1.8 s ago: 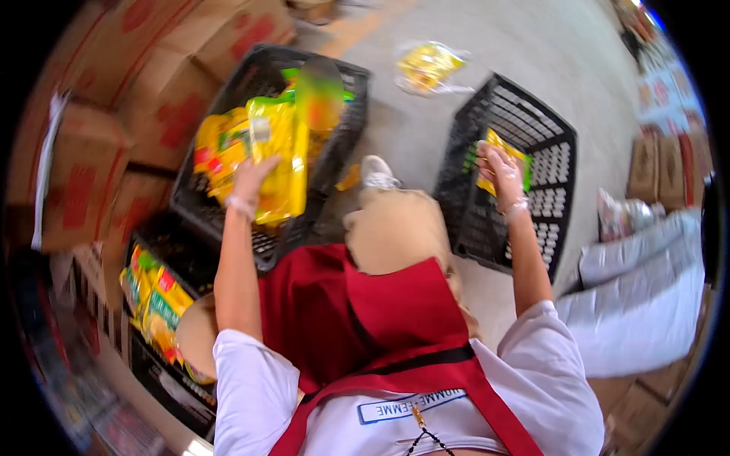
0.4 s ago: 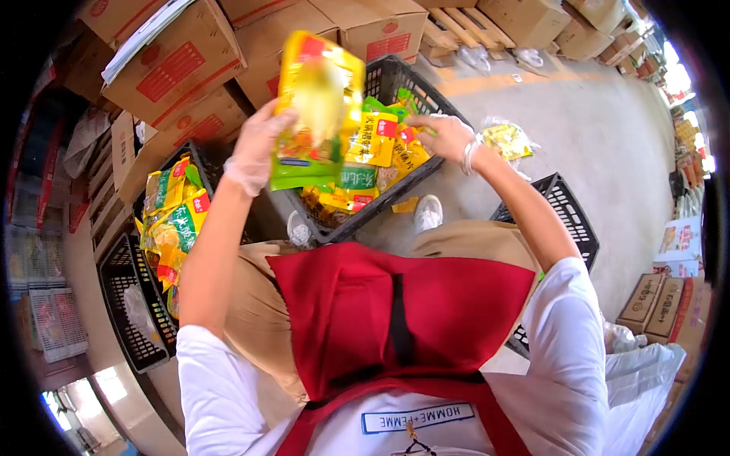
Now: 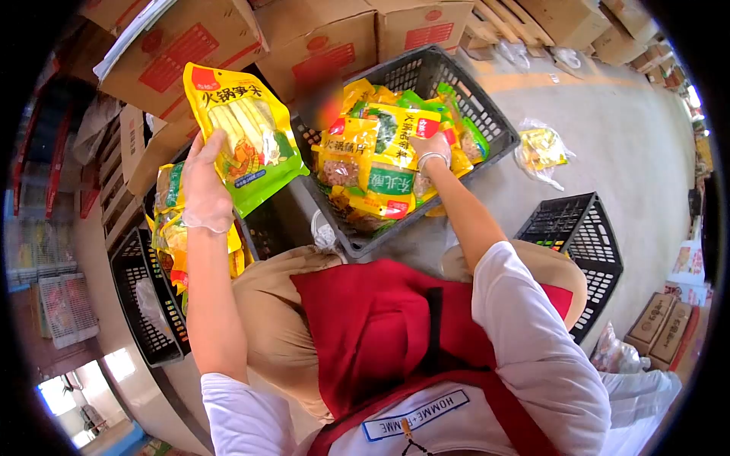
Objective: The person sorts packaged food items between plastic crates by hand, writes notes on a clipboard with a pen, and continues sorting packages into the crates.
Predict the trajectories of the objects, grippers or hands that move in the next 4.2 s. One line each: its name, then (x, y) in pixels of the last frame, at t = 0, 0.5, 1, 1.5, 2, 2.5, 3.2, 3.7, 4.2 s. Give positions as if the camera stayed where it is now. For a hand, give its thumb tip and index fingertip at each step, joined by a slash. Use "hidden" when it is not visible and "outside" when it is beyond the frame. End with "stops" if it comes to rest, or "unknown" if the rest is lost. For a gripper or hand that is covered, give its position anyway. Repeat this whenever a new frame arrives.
yellow bamboo shoot packet: (245, 137) (194, 154) (175, 269) (174, 278) (182, 280) (185, 274) hidden hidden hidden
yellow seaweed packet: (399, 131) (442, 120) (306, 151) (208, 263) (215, 260) (220, 259) (220, 249) stops
yellow lotus root packet: (344, 154) (344, 154) (344, 154) (344, 154) (344, 154) (381, 140) (573, 235) hidden hidden
yellow lotus root packet: hidden hidden hidden hidden hidden hidden (370, 98) (366, 101) (574, 249)
yellow-green pickled cabbage packet: (389, 180) (389, 180) (389, 180) (389, 180) (389, 180) (389, 180) (389, 180) (390, 166) (393, 166)
left hand: (221, 131)/(224, 118) (168, 151)/(171, 139) (158, 281)/(159, 269) (204, 284)/(203, 278) (211, 282)/(208, 275) (215, 282)/(214, 274) (209, 265)/(190, 247) (376, 162)/(361, 154) (389, 161)/(376, 152)
right hand: (414, 140)/(430, 141) (453, 104)/(457, 99) (296, 129)/(300, 113) (177, 231)/(181, 219) (356, 151)/(369, 114) (400, 134)/(405, 118) (506, 157)/(506, 146) (393, 111)/(402, 111) (577, 256)/(590, 251)

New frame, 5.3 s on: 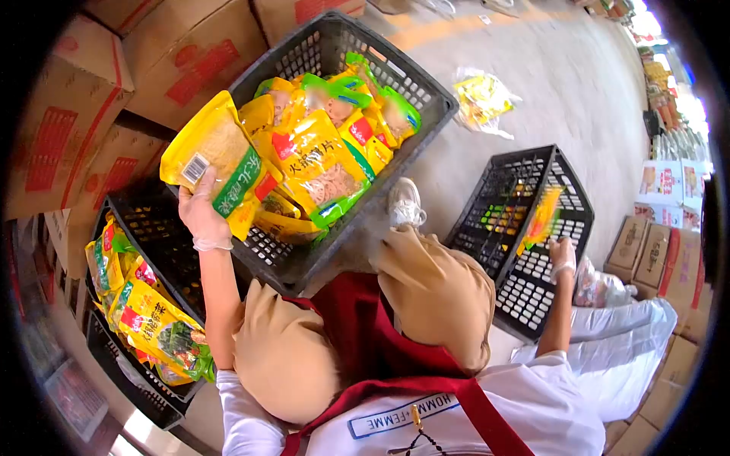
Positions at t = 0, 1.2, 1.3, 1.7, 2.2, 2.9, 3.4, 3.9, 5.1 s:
yellow lotus root packet: (319, 168) (549, 210) (535, 219) hidden hidden hidden hidden hidden hidden
yellow-green pickled cabbage packet: (222, 165) (223, 162) (233, 154) (321, 192) (322, 199) (326, 176) (329, 175) (334, 171) (343, 179)
yellow lotus root packet: (331, 105) (331, 105) (331, 105) (327, 99) (526, 228) hidden hidden hidden hidden
yellow lotus root packet: hidden hidden hidden (245, 142) (245, 142) (245, 142) (245, 142) (267, 125) hidden
yellow lotus root packet: hidden hidden hidden hidden (293, 125) (293, 125) (293, 125) hidden (381, 127)
left hand: (211, 169)/(200, 163) (224, 171)/(211, 164) (233, 173)/(222, 164) (314, 194)/(301, 184) (322, 184)/(310, 170) (337, 208)/(315, 180) (334, 218)/(329, 188) (333, 214)/(324, 183) (327, 215)/(321, 185)
right hand: (550, 232)/(557, 225) (499, 171)/(496, 179) (416, 113)/(420, 105) (378, 102)/(389, 104) (557, 198)/(560, 192) (378, 115)/(396, 97) (379, 117)/(385, 95) (280, 116)/(295, 110) (415, 128)/(408, 119)

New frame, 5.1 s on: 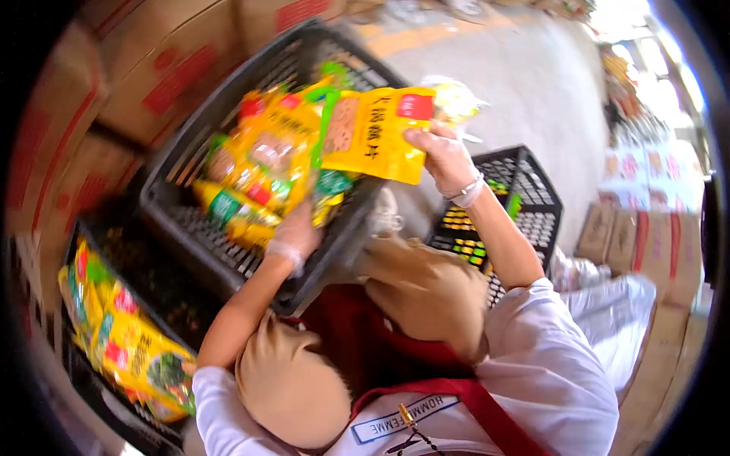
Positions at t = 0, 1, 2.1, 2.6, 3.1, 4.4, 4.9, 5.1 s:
yellow-green pickled cabbage packet: (331, 188) (319, 174) (320, 175) (326, 190) (324, 191) (320, 190) (313, 181) (312, 202)
yellow lotus root packet: (279, 139) (279, 139) (275, 138) (329, 113) (512, 217) hidden hidden hidden
left hand: (315, 226)/(307, 196) (313, 221)/(316, 212) (302, 217)/(309, 199) (304, 226)/(296, 209) (302, 236)/(295, 219) (301, 243)/(297, 245) (307, 254)/(308, 248) (295, 249)/(296, 248)
right hand: (412, 135)/(402, 127) (258, 230)/(261, 215) (289, 125)/(309, 114) (364, 112)/(373, 106) (530, 165)/(532, 158) (426, 141)/(422, 131) (228, 207)/(232, 200) (248, 163)/(254, 153)

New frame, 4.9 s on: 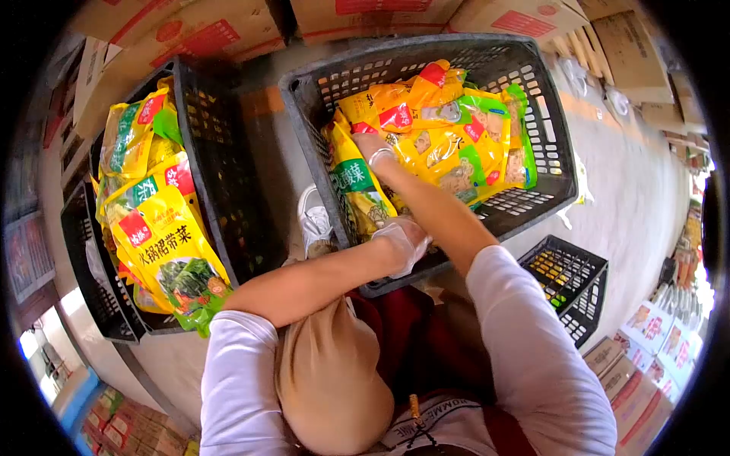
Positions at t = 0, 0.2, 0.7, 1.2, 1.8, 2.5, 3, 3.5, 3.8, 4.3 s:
yellow-green pickled cabbage packet: (459, 185) (450, 204) (457, 199) (423, 193) (337, 230) (309, 209) (299, 199) stops
yellow-green pickled cabbage packet: (357, 182) (357, 182) (357, 182) hidden hidden (306, 97) (306, 93) (303, 93) stops
yellow-green pickled cabbage packet: hidden hidden hidden hidden hidden (371, 166) (361, 176) (359, 174) stops
yellow gongcai vegetable packet: hidden (411, 127) (618, 267) (529, 176) (322, 145) (251, 159) (247, 162) stops
yellow lotus root packet: hidden hidden hidden hidden hidden hidden (464, 165) (513, 204) (623, 340) hidden
yellow lotus root packet: hidden hidden hidden hidden (418, 205) (418, 205) (418, 205) (418, 205) (418, 205) (448, 200)
left hand: (411, 245)/(413, 239) (407, 236)/(406, 235) (414, 227)/(406, 222) (433, 179)/(412, 172) (255, 154)/(268, 135) (237, 190)/(246, 156) (240, 178)/(266, 154) unknown
right hand: (349, 148)/(353, 143) (424, 130)/(428, 123) (623, 283)/(620, 267) (551, 202)/(550, 182) (345, 117)/(341, 109) (425, 186)/(440, 179) (446, 190)/(457, 187) (526, 221)/(522, 216) (616, 366)/(616, 353) (492, 189)/(495, 157)

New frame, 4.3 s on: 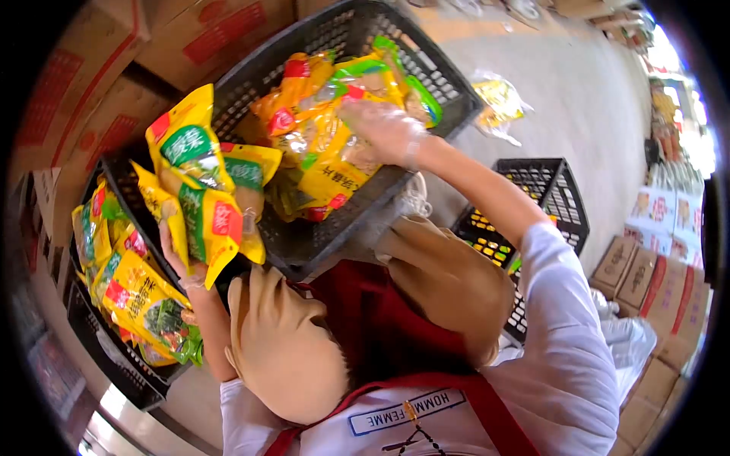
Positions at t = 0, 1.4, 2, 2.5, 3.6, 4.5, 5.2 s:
yellow lotus root packet: hidden (343, 141) (534, 131) hidden hidden hidden hidden
yellow lotus root packet: hidden hidden hidden hidden (375, 76) (538, 240) hidden
yellow lotus root packet: hidden hidden hidden hidden (402, 116) (402, 116) (435, 95)
left hand: (167, 223)/(175, 199) (164, 227)/(174, 202) (168, 230)/(176, 205) (185, 240)/(178, 209) (199, 248)/(172, 216) (199, 250)/(174, 215) (185, 246)/(172, 214)
right hand: (365, 140)/(353, 112) (386, 135)/(370, 108) (546, 148)/(548, 129) (396, 109)/(406, 100) (429, 91)/(444, 87) (547, 157)/(548, 143) (488, 107)/(489, 109)

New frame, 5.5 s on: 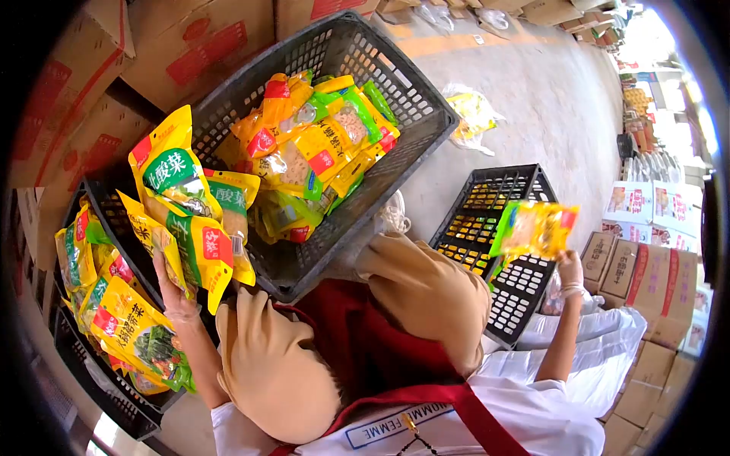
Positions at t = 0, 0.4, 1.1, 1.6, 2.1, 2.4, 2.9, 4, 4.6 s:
yellow lotus root packet: (336, 137) (323, 140) (566, 215) hidden hidden hidden hidden hidden hidden
yellow lotus root packet: (285, 171) (285, 171) (285, 171) (277, 166) (373, 174) (508, 236) hidden hidden hidden
yellow lotus root packet: hidden hidden hidden hidden hidden hidden hidden (315, 152) (457, 130)
left hand: (189, 281)/(164, 240) (159, 255)/(162, 232) (166, 267)/(168, 235) (159, 251)/(165, 232) (157, 254)/(166, 231) (160, 256)/(169, 234) (159, 256)/(167, 233) (174, 264)/(165, 236) (190, 279)/(164, 242)
right hand: (562, 236)/(562, 229) (311, 165)/(332, 122) (567, 212)/(576, 190) (285, 175)/(301, 136) (410, 177)/(401, 168) (521, 211)/(530, 201) (305, 155)/(325, 139) (325, 177)/(348, 149) (475, 158)/(456, 127)

